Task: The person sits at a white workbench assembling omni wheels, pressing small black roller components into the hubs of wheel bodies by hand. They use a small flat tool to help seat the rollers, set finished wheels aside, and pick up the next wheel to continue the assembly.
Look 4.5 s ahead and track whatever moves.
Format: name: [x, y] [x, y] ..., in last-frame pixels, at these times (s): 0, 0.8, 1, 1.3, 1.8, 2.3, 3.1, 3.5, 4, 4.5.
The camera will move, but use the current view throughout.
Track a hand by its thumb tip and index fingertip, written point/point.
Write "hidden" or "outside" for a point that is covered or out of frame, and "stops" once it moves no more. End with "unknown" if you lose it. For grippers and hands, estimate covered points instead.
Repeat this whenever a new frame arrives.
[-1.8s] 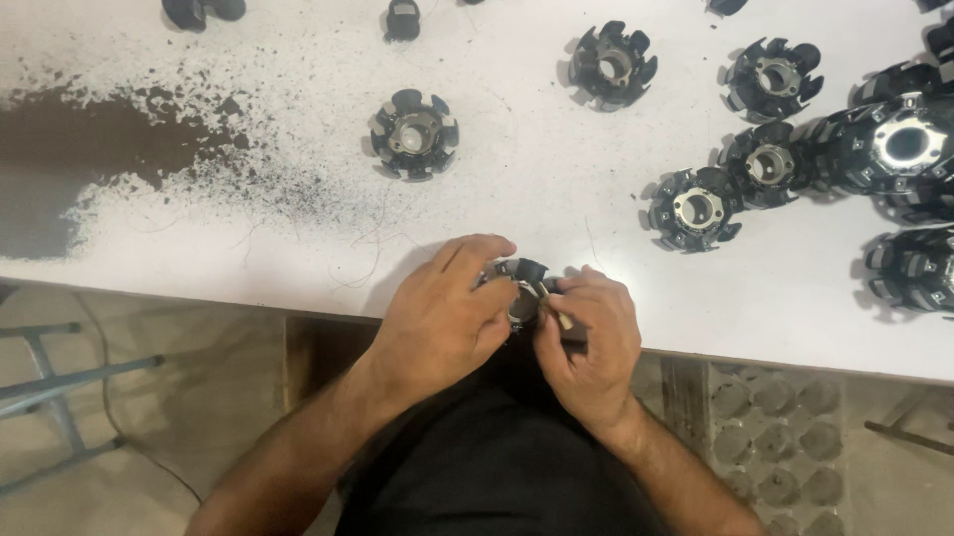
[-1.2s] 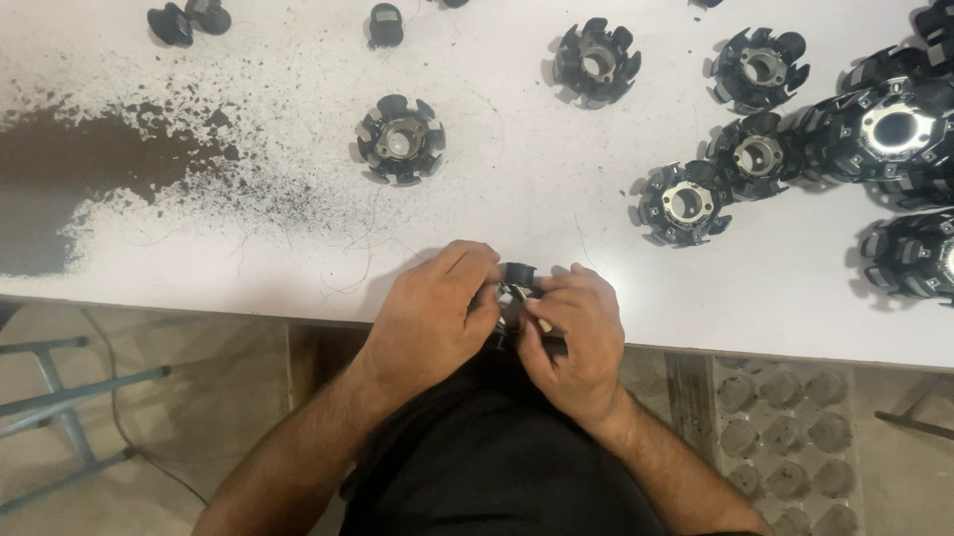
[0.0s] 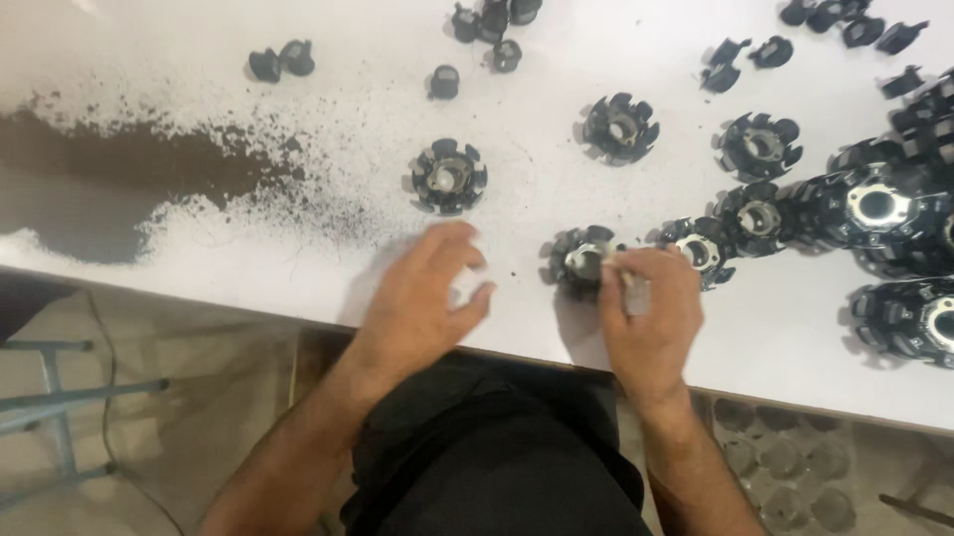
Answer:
small flat blade tool with taped handle: [623, 265] [569, 310] [568, 324] [566, 324] [563, 344] stops
black wheel body with metal hub: [586, 264] [626, 193] stops
black wheel body with metal hub: [447, 177] [517, 321] [522, 321] [514, 320] [521, 320] stops
left hand: [489, 288]/[476, 262] [529, 378]/[517, 303] [533, 333]/[520, 315] [457, 333]/[451, 324] [520, 328]/[517, 301] [518, 329]/[515, 311] [525, 320]/[517, 312] [529, 323]/[522, 307] [529, 325]/[524, 313] [521, 319]/[516, 314]
right hand: [609, 268]/[618, 260] [577, 328]/[589, 315] [558, 324]/[567, 311] [554, 320]/[565, 307] [553, 343]/[562, 328] [547, 338]/[556, 325] [550, 338]/[560, 328] [551, 338]/[560, 325] [548, 334]/[555, 320] [548, 340]/[560, 330]

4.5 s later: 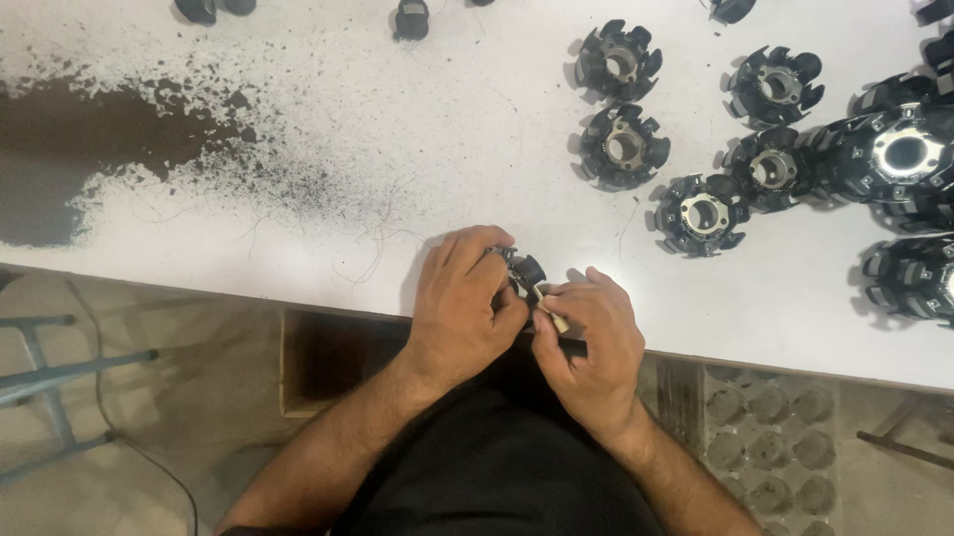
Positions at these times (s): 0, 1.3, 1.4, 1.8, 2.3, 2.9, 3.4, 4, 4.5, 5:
small flat blade tool with taped handle: [555, 317] [556, 301] [553, 301] [554, 297] [545, 294] [539, 315] [543, 317] [548, 322] [542, 318] [536, 320]
left hand: [508, 290]/[503, 285] [497, 282]/[490, 258] [493, 282]/[491, 257] [482, 285]/[485, 266] [496, 298]/[498, 277] [493, 285]/[495, 266] [496, 294]/[497, 276] [500, 280]/[500, 262] [488, 289]/[491, 269] [486, 299]/[486, 280]
right hand: [537, 313]/[550, 303] [541, 289]/[552, 278] [538, 289]/[551, 278] [535, 289]/[544, 281] [532, 286]/[542, 275] [523, 307]/[530, 298] [531, 307]/[537, 302] [530, 312]/[542, 302] [526, 309]/[534, 300] [520, 311]/[529, 301]

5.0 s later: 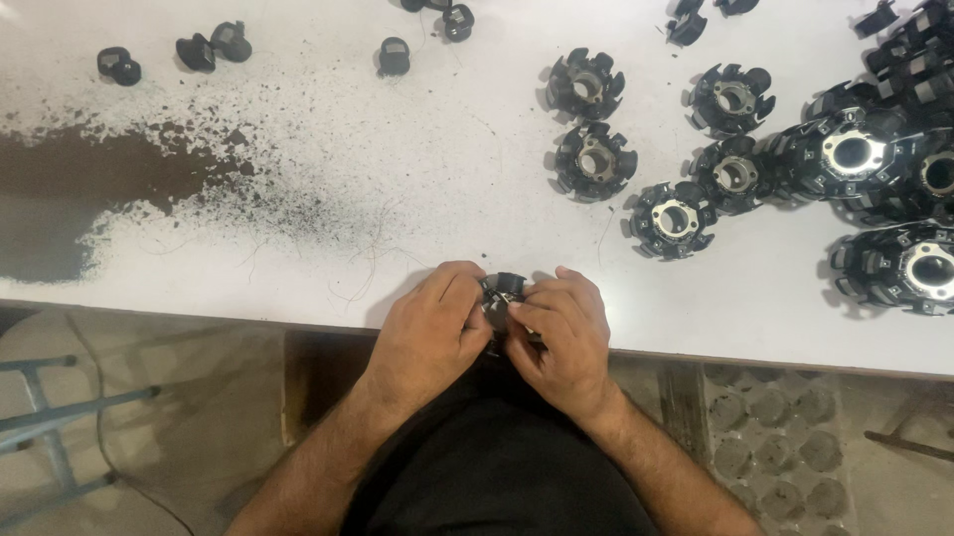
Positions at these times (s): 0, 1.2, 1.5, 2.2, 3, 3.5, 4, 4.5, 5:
small flat blade tool with taped handle: [525, 328] [609, 280] [609, 280] [609, 280] [617, 280] [700, 261] [594, 259] [609, 273] [606, 281]
black wheel body with metal hub: [593, 162] [583, 186] [575, 193] [632, 95] hidden hidden hidden hidden hidden
black wheel body with metal hub: [501, 310] [586, 171] [578, 182] [635, 80] hidden hidden hidden hidden hidden
black wheel body with metal hub: [584, 85] [584, 85] [584, 85] [632, 99] hidden hidden hidden hidden hidden
black wheel body with metal hub: [730, 98] [730, 98] [730, 98] [807, 21] hidden hidden hidden hidden hidden
black wheel body with shiny hub: [672, 219] [729, 192] [726, 157] [803, 164] hidden hidden hidden hidden hidden
small black roller: [231, 42] [231, 42] [231, 42] [231, 42] [231, 42] [231, 42] [231, 42] [502, 249] [511, 265]
left hand: [476, 310]/[475, 292] [600, 225]/[633, 144] [577, 240]/[612, 159] [645, 142]/[673, 51] [667, 143]/[668, 105] [399, 283]/[404, 224] outside [510, 276]/[526, 231] [428, 254]/[409, 215]
right hand: [510, 320]/[517, 309] [671, 240]/[710, 222] [681, 203]/[731, 184] [743, 83]/[787, 30] [639, 294]/[651, 268] [700, 279]/[709, 251] [595, 254]/[615, 228] [607, 277]/[623, 249] [603, 294]/[620, 274]

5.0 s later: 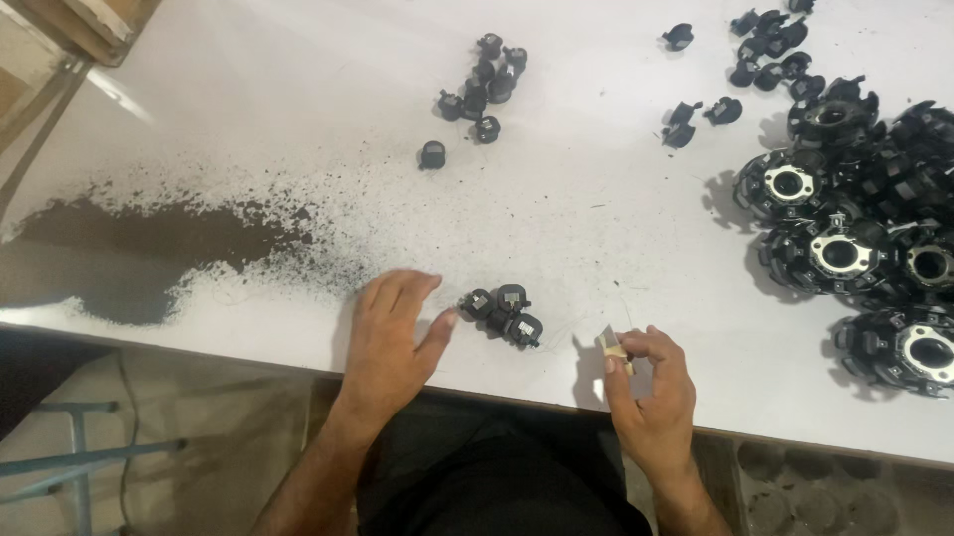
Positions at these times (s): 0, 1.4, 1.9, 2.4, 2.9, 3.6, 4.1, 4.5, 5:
small flat blade tool with taped handle: [614, 350] [577, 370] [582, 361] [543, 413] [540, 419] [530, 421] [529, 406] [549, 354] [546, 362]
small black roller: [525, 331] [518, 377] stops
left hand: [450, 316]/[436, 281] [513, 399]/[505, 388] [511, 400]/[503, 391] [509, 399]/[507, 388] [511, 400]/[512, 397] [504, 396]/[502, 388] [496, 396]/[494, 385] [495, 379]/[501, 360] [502, 406]/[502, 388]
right hand: [612, 362]/[628, 344] [577, 384]/[589, 369] [592, 375]/[595, 355] [538, 414]/[544, 403] [531, 414]/[536, 403] [527, 424]/[531, 419] [528, 414]/[523, 405] [520, 402]/[537, 363] [520, 403]/[535, 373]

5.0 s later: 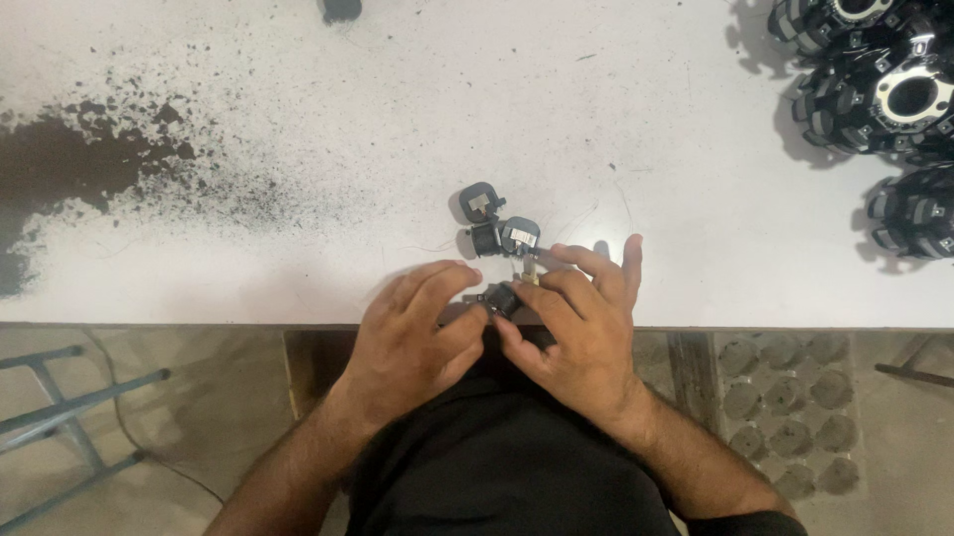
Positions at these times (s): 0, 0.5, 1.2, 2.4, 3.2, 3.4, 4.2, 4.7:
small flat blade tool with taped handle: [529, 274] [532, 271] [530, 346] hidden [559, 273] [583, 312] [551, 335] [549, 338]
small black roller: [501, 299] [501, 302] [512, 319] [630, 223] stops
small black roller: [520, 235] [520, 235] [520, 235] [523, 298] [529, 289] stops
left hand: [483, 331]/[481, 313] [474, 314]/[468, 306] [495, 335]/[487, 328] [500, 322]/[493, 265] [517, 313]/[511, 303] [517, 317]/[514, 308] [518, 311]/[517, 308] [514, 308]/[509, 298]
right hand: [504, 322]/[517, 288] [511, 325]/[523, 290] [528, 346]/[530, 342] [527, 319]/[538, 282] [554, 311]/[555, 281] [570, 319]/[591, 303] [539, 326]/[549, 322] [539, 328]/[547, 327]

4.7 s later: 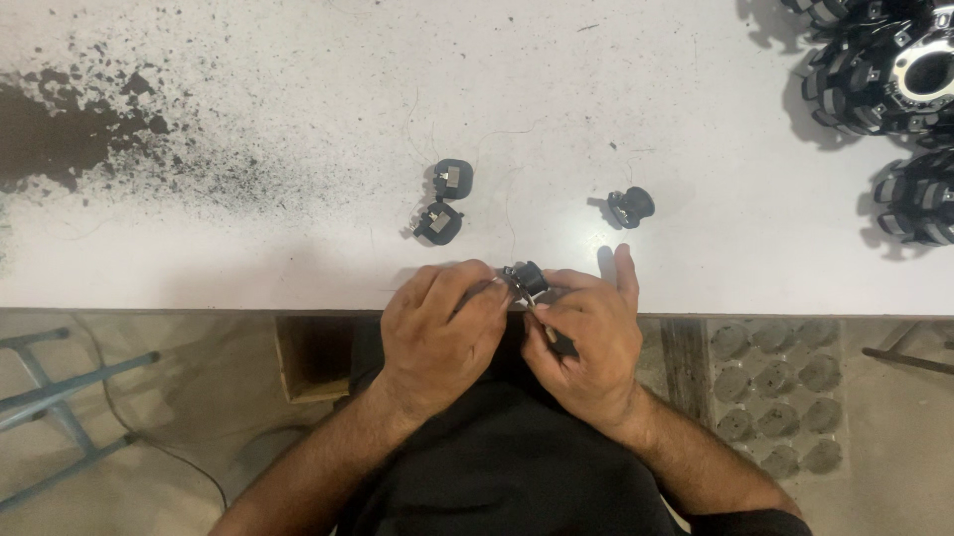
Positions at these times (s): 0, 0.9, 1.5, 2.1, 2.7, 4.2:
small flat blade tool with taped handle: [544, 325] [543, 326] [544, 317] [543, 327] [539, 328] [545, 251]
right hand: [534, 314]/[542, 313] [532, 317]/[541, 317] [539, 317]/[547, 318] [533, 320]/[544, 319] [533, 324]/[541, 324] [517, 300]/[535, 265]

